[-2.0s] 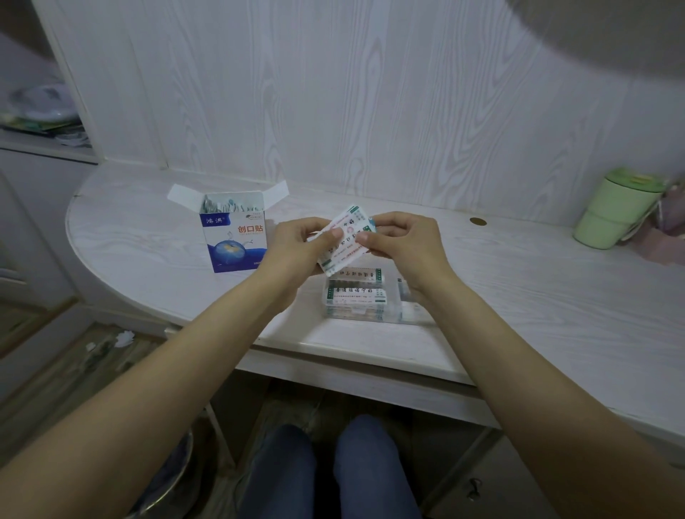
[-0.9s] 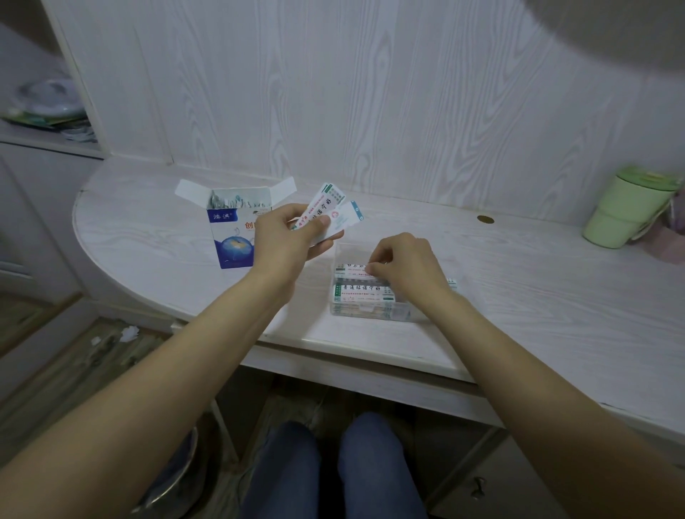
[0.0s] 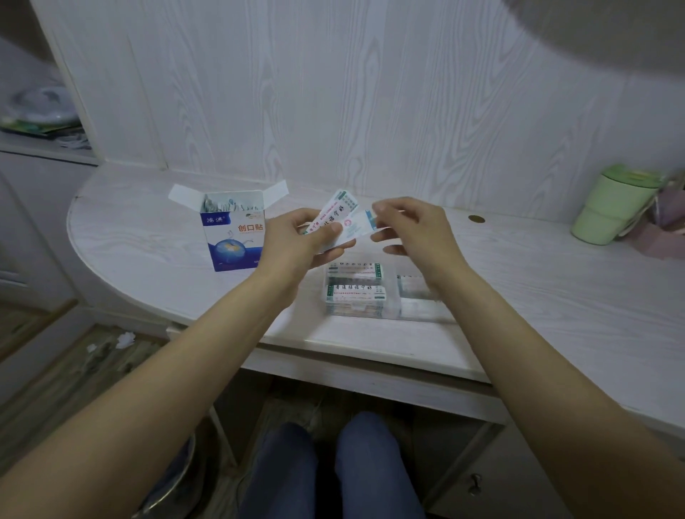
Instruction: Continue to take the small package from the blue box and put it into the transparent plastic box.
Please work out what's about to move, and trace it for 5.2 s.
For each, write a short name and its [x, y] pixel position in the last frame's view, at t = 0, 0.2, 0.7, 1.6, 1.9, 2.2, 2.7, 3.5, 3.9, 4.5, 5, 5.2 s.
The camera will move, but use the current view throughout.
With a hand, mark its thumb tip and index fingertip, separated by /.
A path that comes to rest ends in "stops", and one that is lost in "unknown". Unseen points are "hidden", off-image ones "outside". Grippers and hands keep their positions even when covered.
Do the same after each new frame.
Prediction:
blue and white bandage packet: [354, 226] [389, 248] [435, 301] [424, 310] stops
green and white bandage packets: [332, 212] [371, 220] [398, 238] [402, 244] [374, 253] [365, 266] [363, 291] [355, 293] [355, 293] [354, 292] [349, 293] [349, 293]
left hand: [340, 228]/[338, 219] [369, 227]/[378, 224] [389, 244]/[403, 243] [404, 255]/[406, 246] [365, 241]/[376, 251] [347, 259]/[348, 258] [349, 284]/[350, 281] [343, 280]/[337, 278] [345, 284]/[340, 279] [346, 282]/[338, 278] [246, 212]/[242, 184] [240, 234]/[223, 175]
right hand: [377, 211]/[372, 208] [408, 239]/[409, 235] [451, 287]/[449, 288] [415, 246]/[413, 239] [388, 249]/[390, 228] [376, 261]/[380, 257] [377, 281]/[375, 284] [368, 287]/[372, 287] [365, 287]/[371, 288] [364, 289]/[371, 290] [297, 201]/[291, 194] [269, 199]/[263, 185]

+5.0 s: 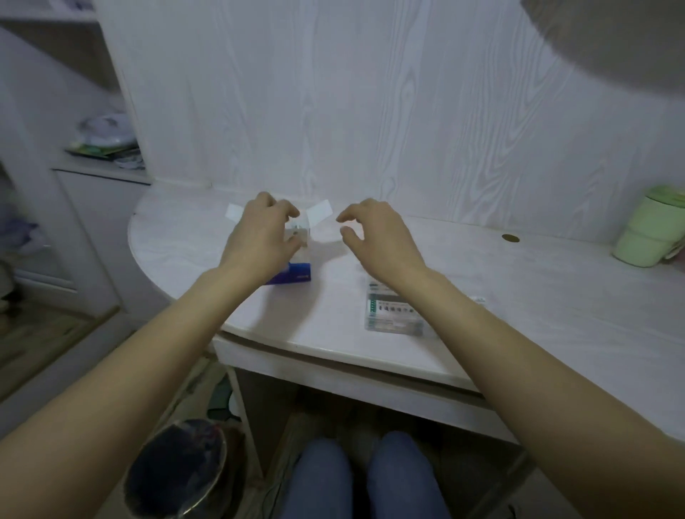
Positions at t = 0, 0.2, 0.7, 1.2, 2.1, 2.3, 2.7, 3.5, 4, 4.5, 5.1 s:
green and white bandage packet: hidden hidden hidden hidden [291, 238] [294, 228] [308, 197] [378, 251] [399, 269] [405, 287] [395, 288]
left hand: [297, 231]/[294, 206] [289, 251]/[274, 197] [280, 277]/[286, 219] [283, 290]/[287, 229] [277, 274]/[274, 226] [279, 266]/[276, 218] [269, 240]/[273, 205] [377, 248]/[381, 250] [393, 253]/[393, 246] [358, 246]/[354, 240] [363, 247]/[359, 243]
right hand: [345, 222]/[339, 215] [318, 219]/[311, 206] [323, 239]/[315, 240] [316, 242]/[312, 233] [307, 239]/[310, 248] [318, 231]/[326, 243] [339, 208]/[336, 216] [389, 250]/[396, 243] [419, 266]/[421, 253] [418, 278]/[421, 274] [406, 301]/[407, 302]

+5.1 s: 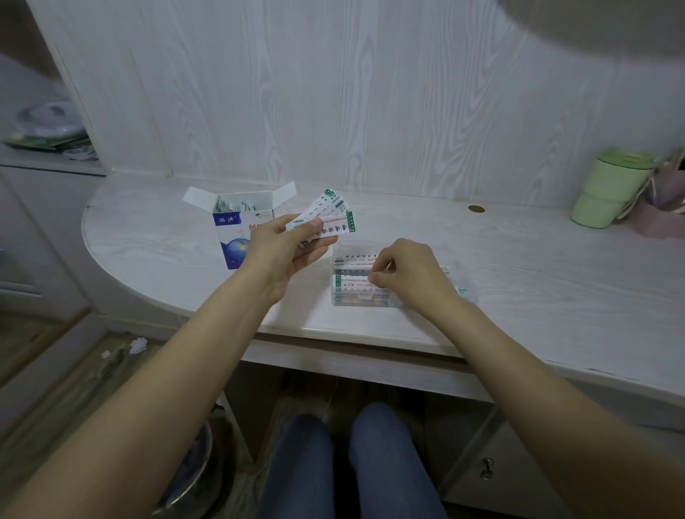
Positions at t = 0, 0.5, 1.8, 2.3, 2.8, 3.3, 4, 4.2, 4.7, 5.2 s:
green and white bandage packet: [331, 226] [351, 245] [353, 254] [356, 240] [361, 252] [360, 261] stops
green and white bandage packet: hidden hidden [337, 228] [322, 217] [319, 214] [339, 219] [351, 225] [349, 220] [351, 221] [353, 231]
green and white bandage packet: hidden hidden hidden hidden hidden hidden hidden hidden [361, 202] [343, 208]
left hand: [322, 222]/[319, 219] [339, 226]/[345, 231] [349, 235]/[343, 227] [321, 224]/[318, 220] [317, 217]/[319, 213] [331, 218]/[332, 222] [343, 223]/[342, 226] [339, 217]/[341, 221] [347, 209]/[354, 213] [342, 215]/[345, 213]
right hand: [371, 274]/[372, 275] [360, 238]/[370, 229] [365, 238]/[372, 230] [375, 234]/[378, 235] [374, 238]/[376, 235] [369, 248]/[375, 250] [368, 259]/[372, 259] [368, 256]/[372, 257] [369, 220]/[374, 206] [362, 220]/[371, 212]

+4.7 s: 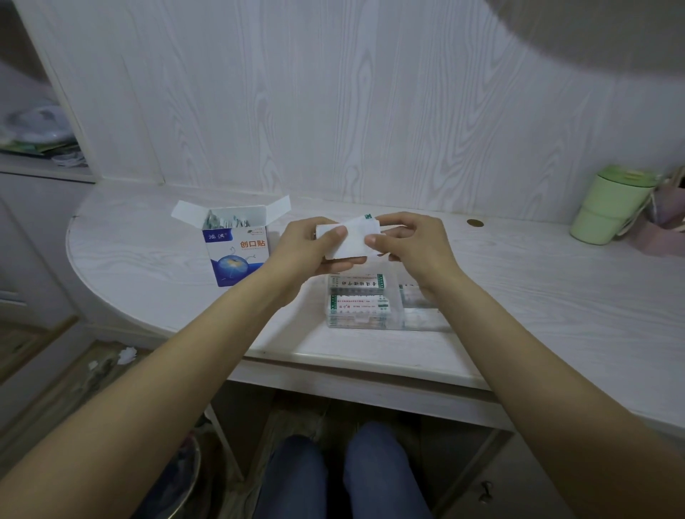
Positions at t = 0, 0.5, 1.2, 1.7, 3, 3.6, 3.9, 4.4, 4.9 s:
green and white bandage packet: [348, 241] [349, 251] [362, 245] [356, 254] [361, 280] stops
green and white bandage packet: [359, 220] [339, 226] [322, 219] [320, 223] [334, 240] [402, 257] [433, 273] [427, 289] [424, 287]
left hand: [343, 228]/[350, 231] [338, 234]/[342, 231] [322, 228]/[326, 222] [322, 231]/[325, 226] [331, 241]/[339, 239] [390, 247]/[388, 250] [419, 266]/[418, 270] [405, 272]/[411, 274] [410, 272]/[405, 270]
right hand: [367, 240]/[371, 225] [359, 240]/[369, 231] [380, 231]/[378, 240] [369, 250]/[368, 243] [366, 237]/[368, 234] [417, 245]/[414, 247] [444, 264]/[444, 266] [441, 284]/[438, 287] [431, 286]/[442, 284]

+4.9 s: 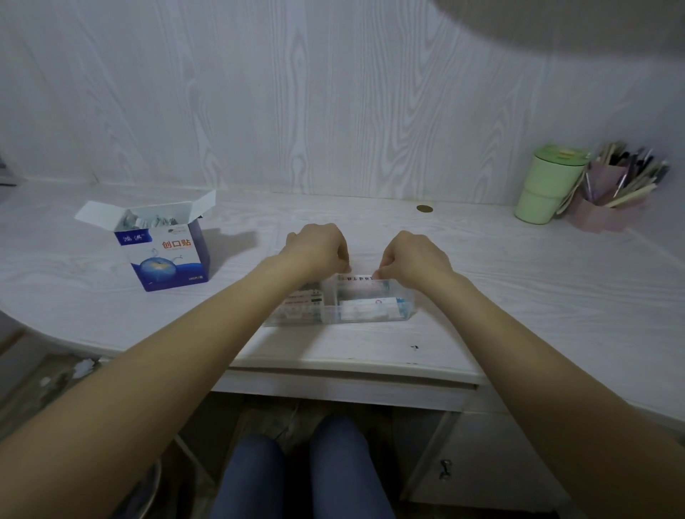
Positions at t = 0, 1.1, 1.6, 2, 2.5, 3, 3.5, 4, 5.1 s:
blue bandage box: [165, 251] [165, 251] [173, 256] [169, 258] [184, 251] [179, 250] [166, 250] [158, 256] [156, 250]
left hand: [348, 263]/[344, 261] [305, 256]/[319, 250] [181, 249]/[169, 189] [150, 272]/[154, 221] [166, 273]/[143, 243] [160, 283]/[141, 261] [156, 283]/[133, 262] [154, 280]/[137, 257] [156, 266]/[157, 237]
right hand: [371, 276]/[382, 273] [346, 254]/[357, 260] [212, 209]/[200, 192] [199, 226]/[199, 222] [188, 255]/[205, 252] [192, 258]/[203, 253] [182, 245]/[189, 243] [189, 253]/[188, 232] [175, 228]/[186, 221]

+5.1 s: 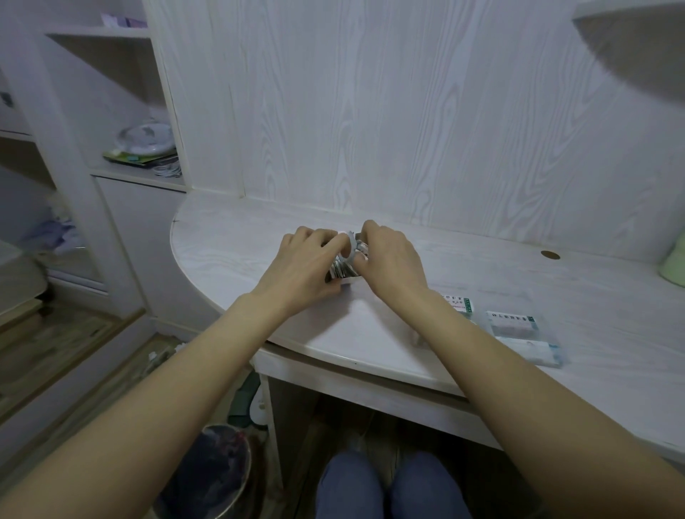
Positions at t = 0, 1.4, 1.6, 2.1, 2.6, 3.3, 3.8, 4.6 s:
green and white bandage packets: hidden [351, 236] [344, 238] [357, 243] [353, 240] [361, 215] [374, 211] [431, 286]
left hand: [337, 276]/[342, 252] [336, 269]/[336, 252] [338, 271]/[336, 251] [341, 269]/[341, 228] [340, 264]/[336, 239] [328, 242]/[325, 216] [348, 175]/[351, 182] [447, 296]/[452, 296]
right hand: [358, 246]/[365, 241] [365, 243]/[347, 240] [353, 247]/[341, 245] [365, 244]/[354, 224] [372, 239]/[350, 242] [385, 203]/[369, 197] [393, 216]/[386, 205] [449, 274]/[451, 251]

